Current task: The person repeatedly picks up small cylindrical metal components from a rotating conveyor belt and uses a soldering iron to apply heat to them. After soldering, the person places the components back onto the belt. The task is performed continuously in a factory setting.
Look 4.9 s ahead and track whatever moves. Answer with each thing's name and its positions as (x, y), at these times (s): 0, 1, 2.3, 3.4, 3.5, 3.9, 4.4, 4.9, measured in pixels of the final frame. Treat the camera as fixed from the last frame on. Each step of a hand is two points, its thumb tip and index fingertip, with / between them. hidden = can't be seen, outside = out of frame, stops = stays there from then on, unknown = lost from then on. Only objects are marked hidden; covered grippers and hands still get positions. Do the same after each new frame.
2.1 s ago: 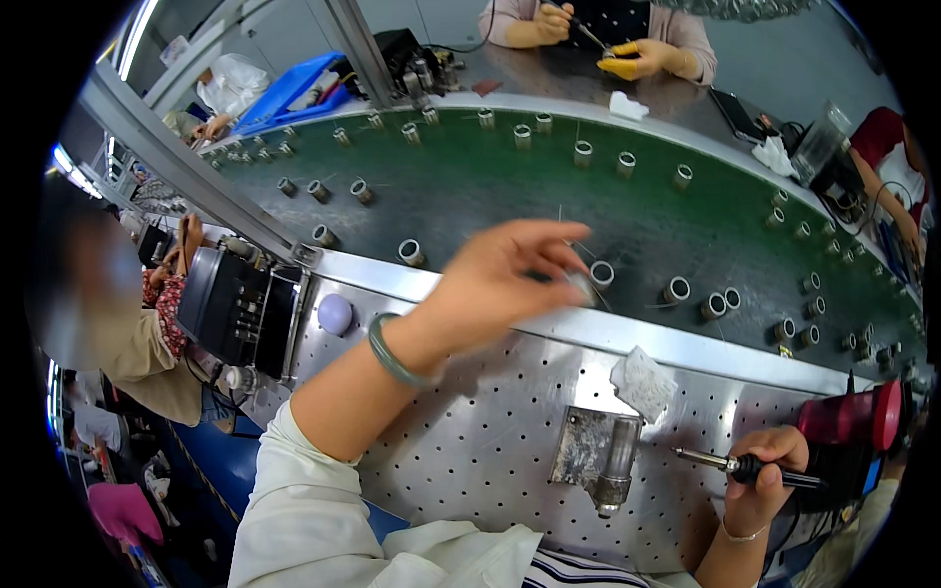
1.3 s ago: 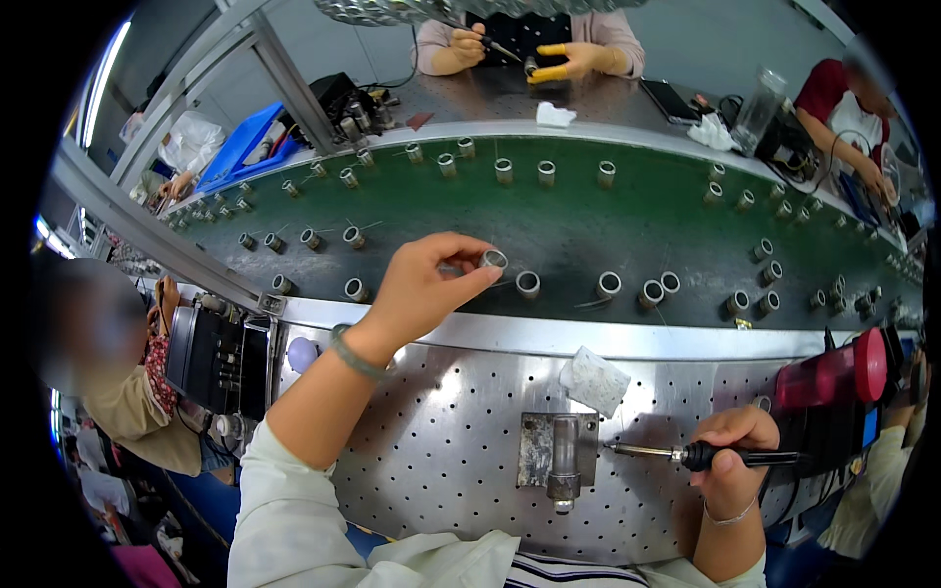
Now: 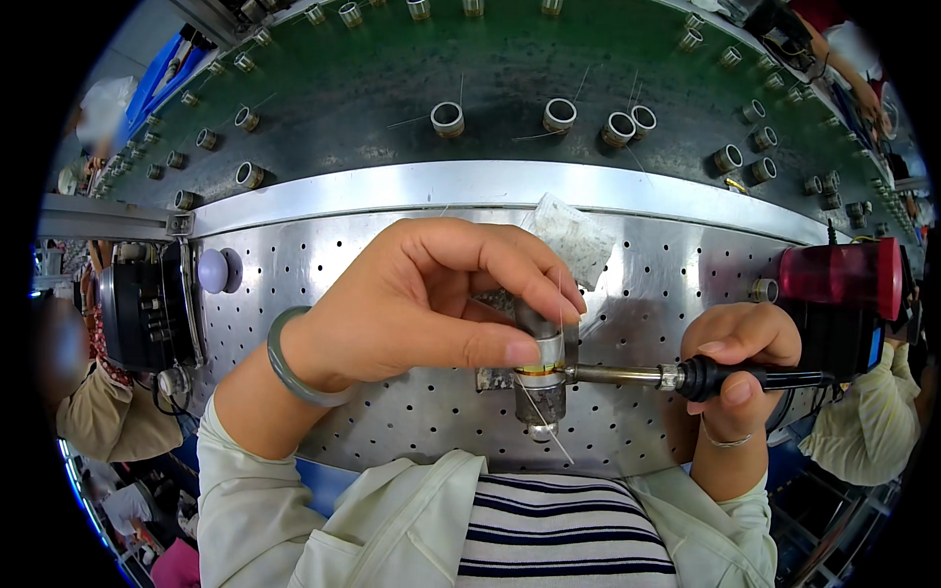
black-handled soldering iron: (700, 378) (702, 379) (737, 370) (723, 366) (724, 368) (723, 366) (722, 377) (730, 374)
small metal cylinder with wire leads: (541, 357) (548, 355) (560, 351) (568, 348) (570, 350) (572, 348) (576, 347) (579, 346)
left hand: (530, 369)/(558, 312) (537, 357)/(590, 257) (553, 341)/(590, 221) (558, 349)/(599, 231) (562, 355)/(600, 233) (563, 358)/(603, 233) (567, 358)/(604, 229) (576, 355)/(599, 227)
right hand: (721, 392)/(721, 350) (709, 405)/(718, 352) (762, 387)/(758, 338) (742, 390)/(745, 342) (742, 390)/(746, 343) (743, 387)/(745, 338) (722, 406)/(738, 349) (734, 404)/(746, 346)

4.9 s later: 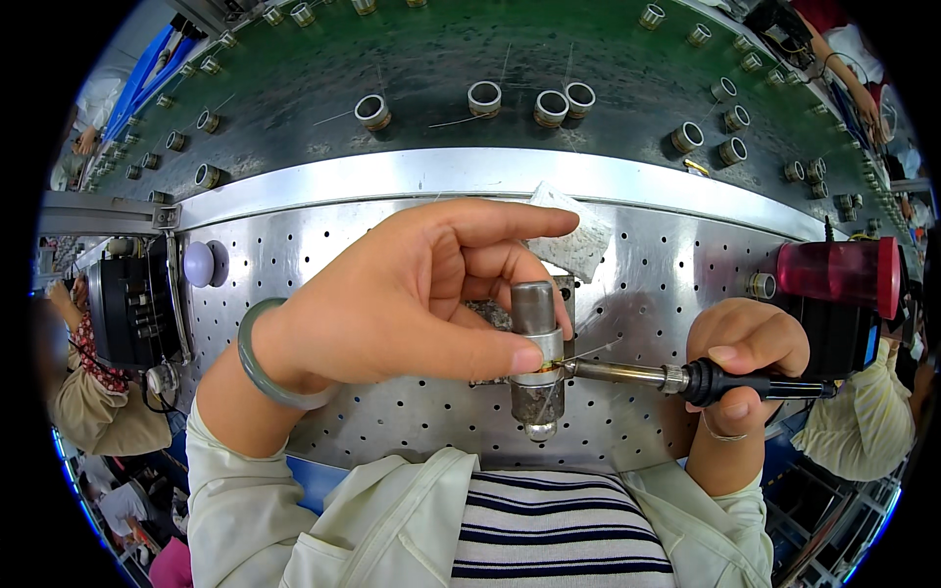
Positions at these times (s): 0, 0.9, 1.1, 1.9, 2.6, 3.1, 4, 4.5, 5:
black-handled soldering iron: (704, 382) (751, 346) (758, 348) (742, 341) (748, 356) (717, 370) (715, 367) (716, 368) (721, 373)
small metal cylinder with wire leads: (541, 353) (519, 196) (249, 71) (231, 101) stops
small metal cylinder with wire leads: (372, 113) (372, 113) (372, 113) (349, 119) (544, 268) (560, 348) (573, 345) stops
left hand: (535, 364)/(566, 226) (487, 202)/(512, 100) (289, 76)/(278, 41) (374, 136)/(358, 76) (523, 282)/(560, 250) (553, 362)/(601, 290) (544, 378)/(557, 346) (560, 346)/(614, 254) (572, 358)/(618, 243)
right hand: (708, 414)/(722, 354) (786, 358)/(768, 321) (788, 357)/(772, 319) (776, 347)/(761, 316) (777, 366)/(767, 330) (736, 381)/(738, 343) (725, 393)/(734, 337) stops

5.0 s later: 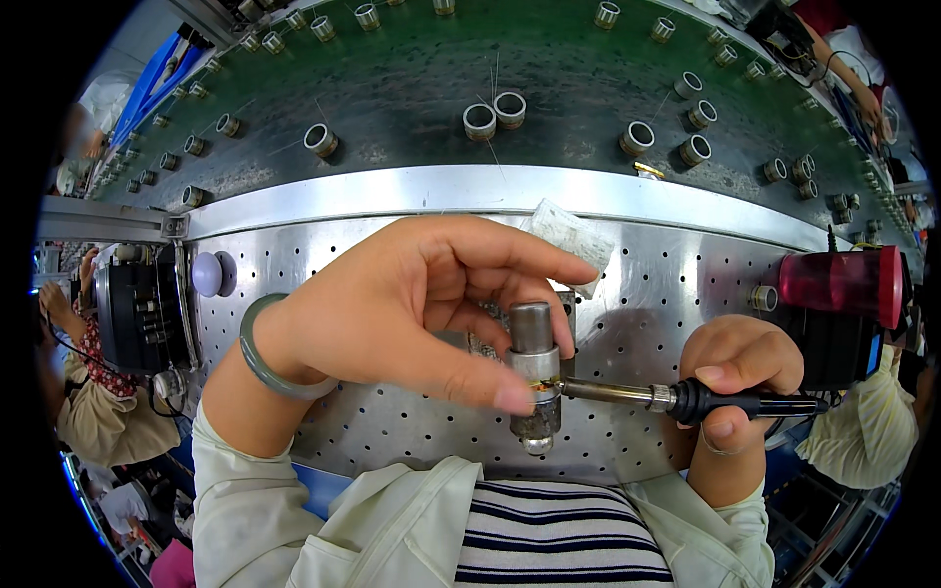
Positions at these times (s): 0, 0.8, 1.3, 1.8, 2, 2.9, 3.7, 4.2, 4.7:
black-handled soldering iron: (691, 401) (708, 390) (714, 396) (717, 384) (709, 383) (724, 387) (764, 358) (745, 347) (742, 322)
small metal cylinder with wire leads: (537, 370) (546, 370) (554, 367) (563, 366) (564, 366) (573, 364) (546, 203) (250, 104) (244, 106)
small metal cylinder with wire leads: (479, 122) (479, 122) (479, 122) (479, 122) (479, 122) (479, 122) (479, 122) (479, 122) (399, 96)
left hand: (525, 388)/(584, 270) (534, 394)/(589, 256) (535, 376)/(578, 257) (555, 380)/(596, 254) (558, 378)/(597, 251) (570, 380)/(601, 254) (511, 211)/(539, 117) (272, 93)/(258, 74) (435, 137)/(425, 110)
right hand: (690, 422)/(709, 371) (723, 415)/(731, 358) (731, 417)/(734, 364) (733, 405)/(736, 354) (722, 408)/(729, 353) (723, 418)/(738, 359) (797, 362)/(777, 331) (774, 351)/(758, 323) (766, 318)/(753, 309)

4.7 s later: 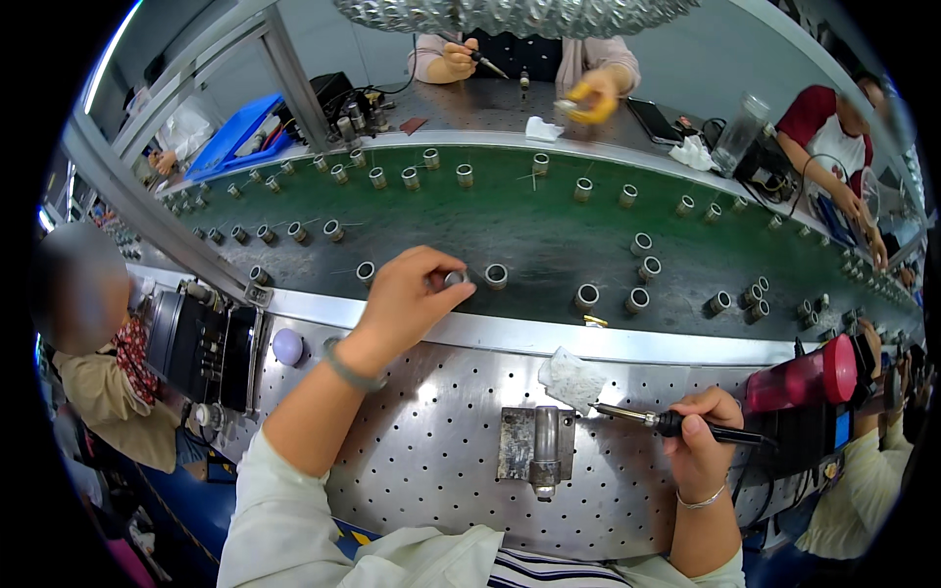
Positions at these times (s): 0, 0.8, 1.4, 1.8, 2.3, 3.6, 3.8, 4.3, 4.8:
black-handled soldering iron: (670, 423) (653, 460) (650, 463) (653, 462) (652, 462) (664, 457) stops
small metal cylinder with wire leads: (454, 279) (550, 441) (555, 440) (556, 439) (554, 441) (560, 447) (562, 444) stops
left hand: (468, 298)/(464, 277) (543, 448)/(571, 407) (534, 459)/(540, 442) (535, 460)/(541, 443) (546, 444)/(586, 397) (553, 452)/(583, 383) (557, 450)/(588, 380) (563, 448)/(590, 379) unknown
right hand: (687, 417)/(683, 414) (668, 463)/(669, 446) (658, 475)/(664, 444) (657, 479)/(663, 443) (656, 479)/(662, 442) (674, 466)/(679, 440) (675, 470)/(678, 441) stops

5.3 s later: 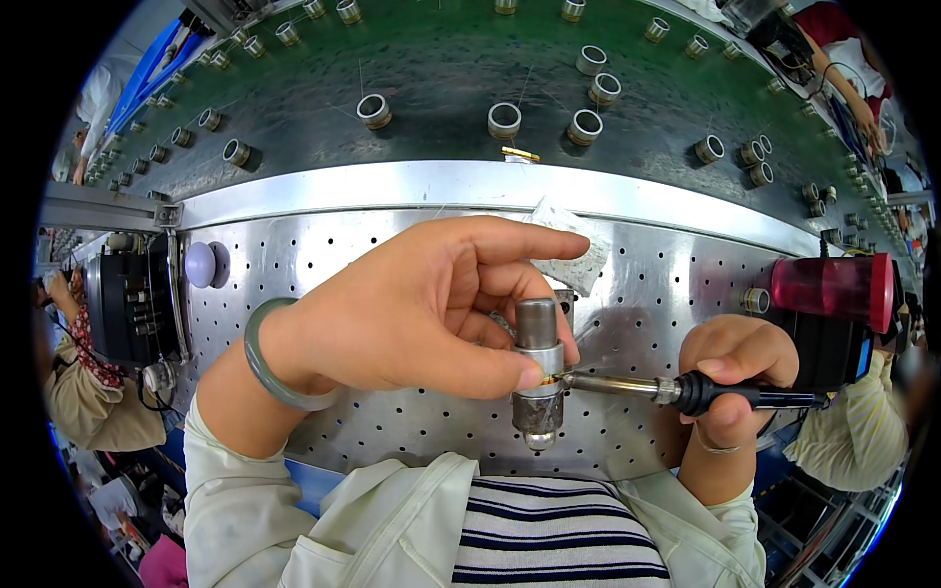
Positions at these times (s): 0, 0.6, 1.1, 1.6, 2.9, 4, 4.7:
black-handled soldering iron: (694, 392) (738, 364) (730, 357) (731, 363) (704, 390) (707, 389) (721, 392)
small metal cylinder with wire leads: (543, 365) (231, 74) (228, 91) stops
small metal cylinder with wire leads: (504, 121) (504, 121) (504, 121) (482, 116) (565, 364) stops
left hand: (537, 384)/(578, 251) (269, 83)/(260, 61) (354, 121)/(364, 83) (494, 128)/(476, 88) (533, 397)/(552, 362) (564, 373)/(614, 270) (530, 382)/(607, 265)
right hand: (708, 419)/(714, 366) (777, 368)/(759, 336) (767, 359)/(748, 332) (761, 365)/(750, 341) (721, 406)/(725, 366) (712, 409)/(724, 367) (741, 405)/(741, 364)

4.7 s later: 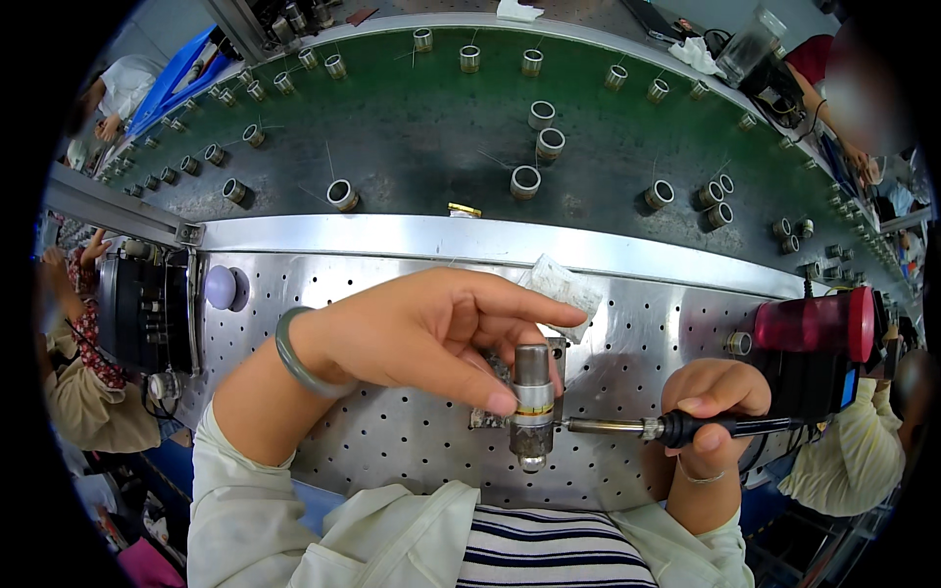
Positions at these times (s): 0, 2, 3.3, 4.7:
black-handled soldering iron: (678, 428) (676, 419) (706, 403) (681, 417)
small metal cylinder with wire leads: (532, 403) (550, 398) (277, 133) (277, 133)
small metal cylinder with wire leads: (525, 182) (525, 182) (490, 174) (559, 398)
left hand: (505, 414)/(576, 319) (548, 410)/(584, 305) (504, 198)/(499, 159) (539, 423)/(582, 371)
right hand: (696, 439)/(697, 403) (683, 439)/(690, 396) (735, 406)/(722, 384) (695, 428)/(698, 397)

